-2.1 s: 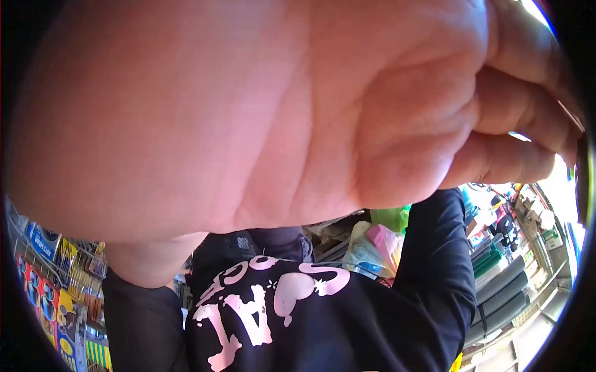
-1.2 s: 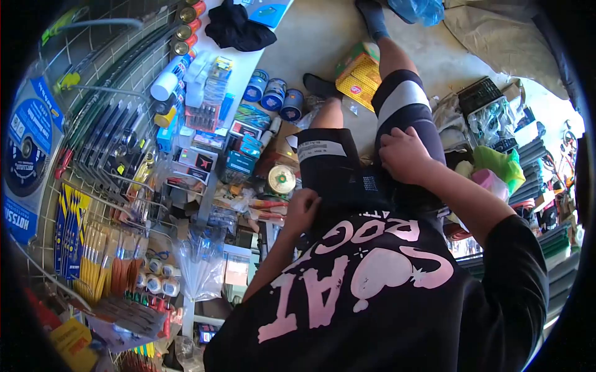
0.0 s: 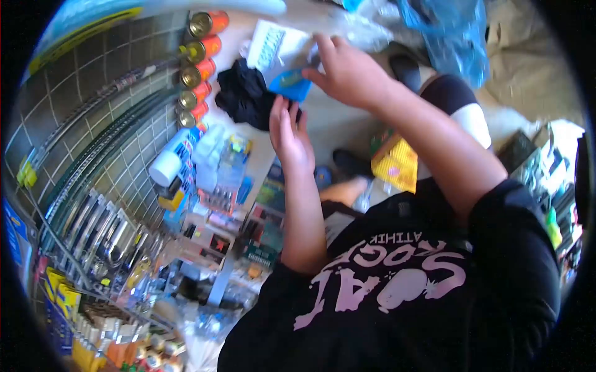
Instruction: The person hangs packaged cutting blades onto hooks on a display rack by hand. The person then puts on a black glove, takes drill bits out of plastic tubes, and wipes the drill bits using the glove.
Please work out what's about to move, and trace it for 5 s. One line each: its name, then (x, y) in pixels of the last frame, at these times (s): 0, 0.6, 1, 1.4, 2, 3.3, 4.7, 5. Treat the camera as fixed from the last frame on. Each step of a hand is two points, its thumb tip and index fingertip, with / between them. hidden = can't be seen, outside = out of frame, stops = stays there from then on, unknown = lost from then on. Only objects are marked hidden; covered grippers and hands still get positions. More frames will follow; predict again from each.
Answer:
stack of white and blue EHWA blade packages: (282, 60) (293, 70) (296, 138) (303, 242) (292, 265) (244, 203) (242, 191) (259, 179)
left hand: (282, 111)/(279, 96) (283, 92)/(293, 82) (303, 157)/(287, 134) (318, 247)/(297, 226) (306, 275)/(294, 258) (264, 220)/(243, 197) (257, 210)/(244, 181) (276, 203)/(254, 183)
right hand: (309, 70)/(321, 39) (308, 77)/(322, 57) (351, 153)/(327, 115) (358, 242)/(349, 214) outside unknown

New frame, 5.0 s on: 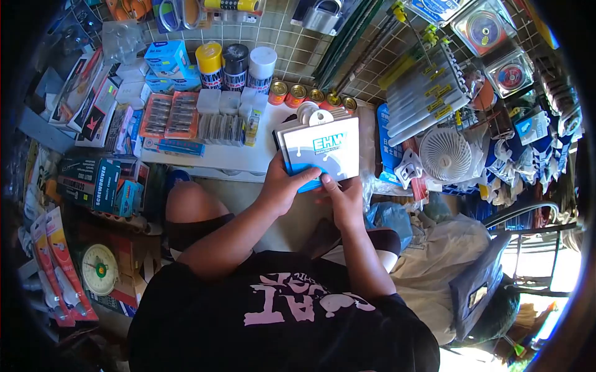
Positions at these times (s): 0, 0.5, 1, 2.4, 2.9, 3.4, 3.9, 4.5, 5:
stack of white and blue EHWA blade packages: (318, 152) (304, 148) (316, 152) (296, 159) (305, 165) (309, 156) (309, 155) (309, 153) (305, 147)
white and blue EHWA blade package: hidden (477, 166) (546, 151) hidden hidden hidden hidden hidden hidden
white and blue EHWA blade package: hidden hidden hidden (361, 157) (538, 164) (540, 145) (537, 140) (527, 107) (527, 101)
left hand: (315, 167)/(307, 148) (295, 161)/(293, 148) (307, 165)/(299, 145) (307, 179)/(301, 162) (303, 181)/(298, 163) (306, 176)/(299, 154) (307, 173)/(300, 152) (305, 171)/(297, 152) (293, 163)/(297, 147)
right hand: (323, 176)/(328, 167) (476, 188)/(477, 185) (532, 152)/(537, 156) (371, 183)/(377, 172) (530, 180)/(530, 169) (527, 155)/(532, 156) (533, 150)/(536, 156) (533, 101)/(537, 103) (522, 141)/(517, 135)

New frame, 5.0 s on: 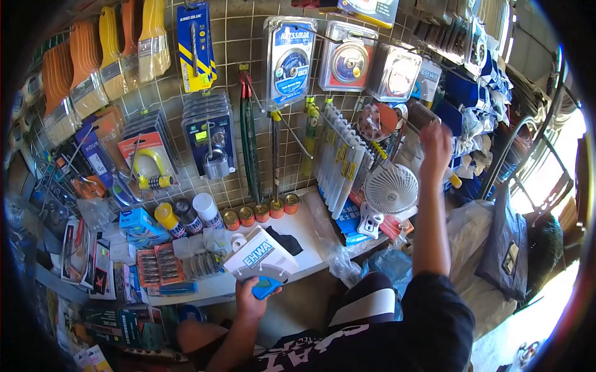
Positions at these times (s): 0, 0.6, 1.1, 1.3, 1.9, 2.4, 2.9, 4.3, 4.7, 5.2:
stack of white and blue EHWA blade packages: (261, 261) (258, 276) (247, 277) (254, 268) (264, 264) (263, 260) (266, 261) (258, 274) (267, 276) (303, 293)
white and blue EHWA blade package: hidden (284, 276) (470, 126) (472, 105) (431, 84) stops
white and blue EHWA blade package: hidden hidden hidden hidden hidden hidden hidden (298, 239) (469, 133) (465, 98)
left hand: (256, 278)/(256, 263) (267, 296)/(259, 281) (249, 292)/(239, 277) (254, 283)/(246, 269) (264, 277)/(253, 264) (263, 272)/(252, 259) (266, 274)/(257, 262) (261, 286)/(253, 273) (270, 288)/(263, 276) (301, 302)/(298, 292)
right hand: (437, 130)/(431, 127) (300, 289)/(300, 273) (464, 142)/(466, 140) (466, 120)/(470, 116) (437, 95)/(440, 93) (422, 78)/(421, 87) (418, 77)/(426, 71) (313, 255)/(323, 237) (461, 151)/(462, 146) (464, 113)/(462, 110)

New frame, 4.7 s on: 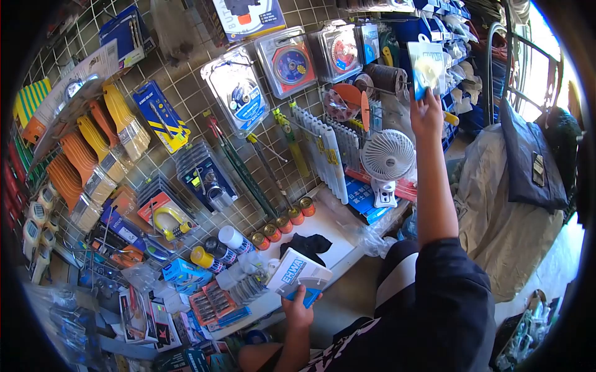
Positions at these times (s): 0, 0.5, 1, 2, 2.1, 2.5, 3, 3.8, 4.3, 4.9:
stack of white and blue EHWA blade packages: (299, 276) (339, 281) (318, 276) (287, 268) (288, 267) (277, 280) (287, 274) (285, 269) (289, 267) (341, 221)
white and blue EHWA blade package: (426, 69) (414, 38) (419, 39) (375, 43) (375, 43) (375, 43) (375, 43) hidden hidden hidden
white and blue EHWA blade package: hidden hidden hidden hidden hidden (308, 264) (428, 76) (404, 38) (378, 43) (378, 43)
left hand: (304, 286)/(296, 277) (340, 291)/(335, 282) (321, 287)/(313, 278) (297, 282)/(282, 272) (298, 282)/(282, 271) (294, 291)/(286, 280) (290, 287)/(281, 278) (293, 284)/(288, 275) (291, 288)/(289, 274) (316, 293)/(301, 274)
right hand: (429, 90)/(429, 85) (419, 52)/(417, 51) (430, 54)/(428, 48) (358, 200)/(356, 194) (332, 270)/(331, 260) (324, 272)/(320, 263) (431, 97)/(434, 97) (406, 60)/(405, 52) (400, 81)/(397, 75) (360, 225)/(354, 221)

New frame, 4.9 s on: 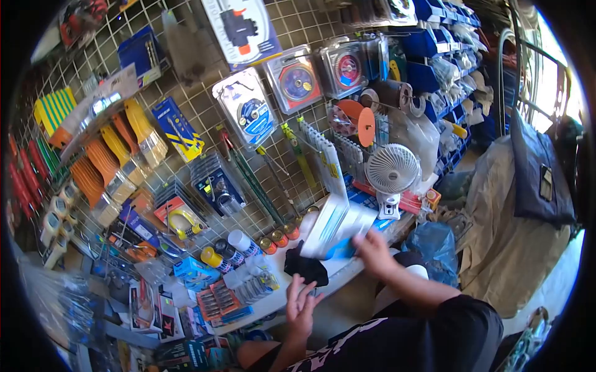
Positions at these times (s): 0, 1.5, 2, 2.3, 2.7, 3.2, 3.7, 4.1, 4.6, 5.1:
stack of white and blue EHWA blade packages: (337, 231) (423, 60) (419, 58) (429, 57) (419, 57) (391, 55) (378, 54) stops
left hand: (310, 296)/(298, 277) (229, 342)/(237, 325) (229, 339)/(239, 322) (229, 338)/(239, 322) (231, 337)/(242, 320) (231, 336)/(242, 318) (230, 333)/(243, 320) (236, 327)/(251, 319) (238, 329)/(246, 313) (288, 343)/(251, 327)
right hand: (355, 236)/(350, 232) (429, 72)/(425, 71) (428, 68)/(424, 66) (438, 71)/(434, 68) (430, 67)/(425, 66) (387, 49)/(405, 50) (370, 47)/(384, 44) (384, 48)/(399, 43) (565, 136)/(563, 108) (441, 318)/(524, 334)

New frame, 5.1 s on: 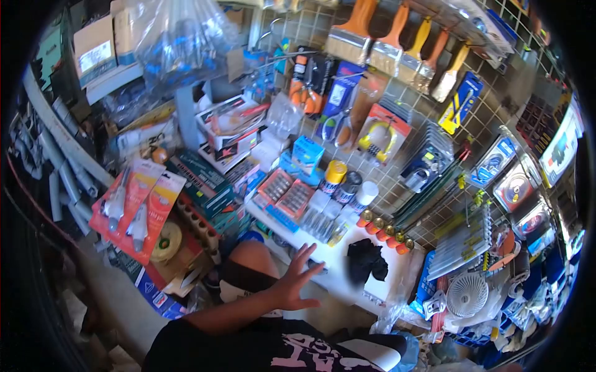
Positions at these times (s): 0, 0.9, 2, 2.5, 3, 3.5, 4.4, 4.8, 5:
black glove: (366, 261) (366, 261) (366, 261) (366, 261) (366, 261) (371, 258) (370, 273) (376, 276) (390, 291)
left hand: (321, 303)/(325, 264) (352, 357)/(381, 362) (346, 354)/(378, 351) (357, 348)/(373, 331) (394, 347)/(410, 337) (377, 294)/(387, 284) (408, 262)/(409, 261) (392, 277)/(394, 269) (390, 306)/(400, 298)

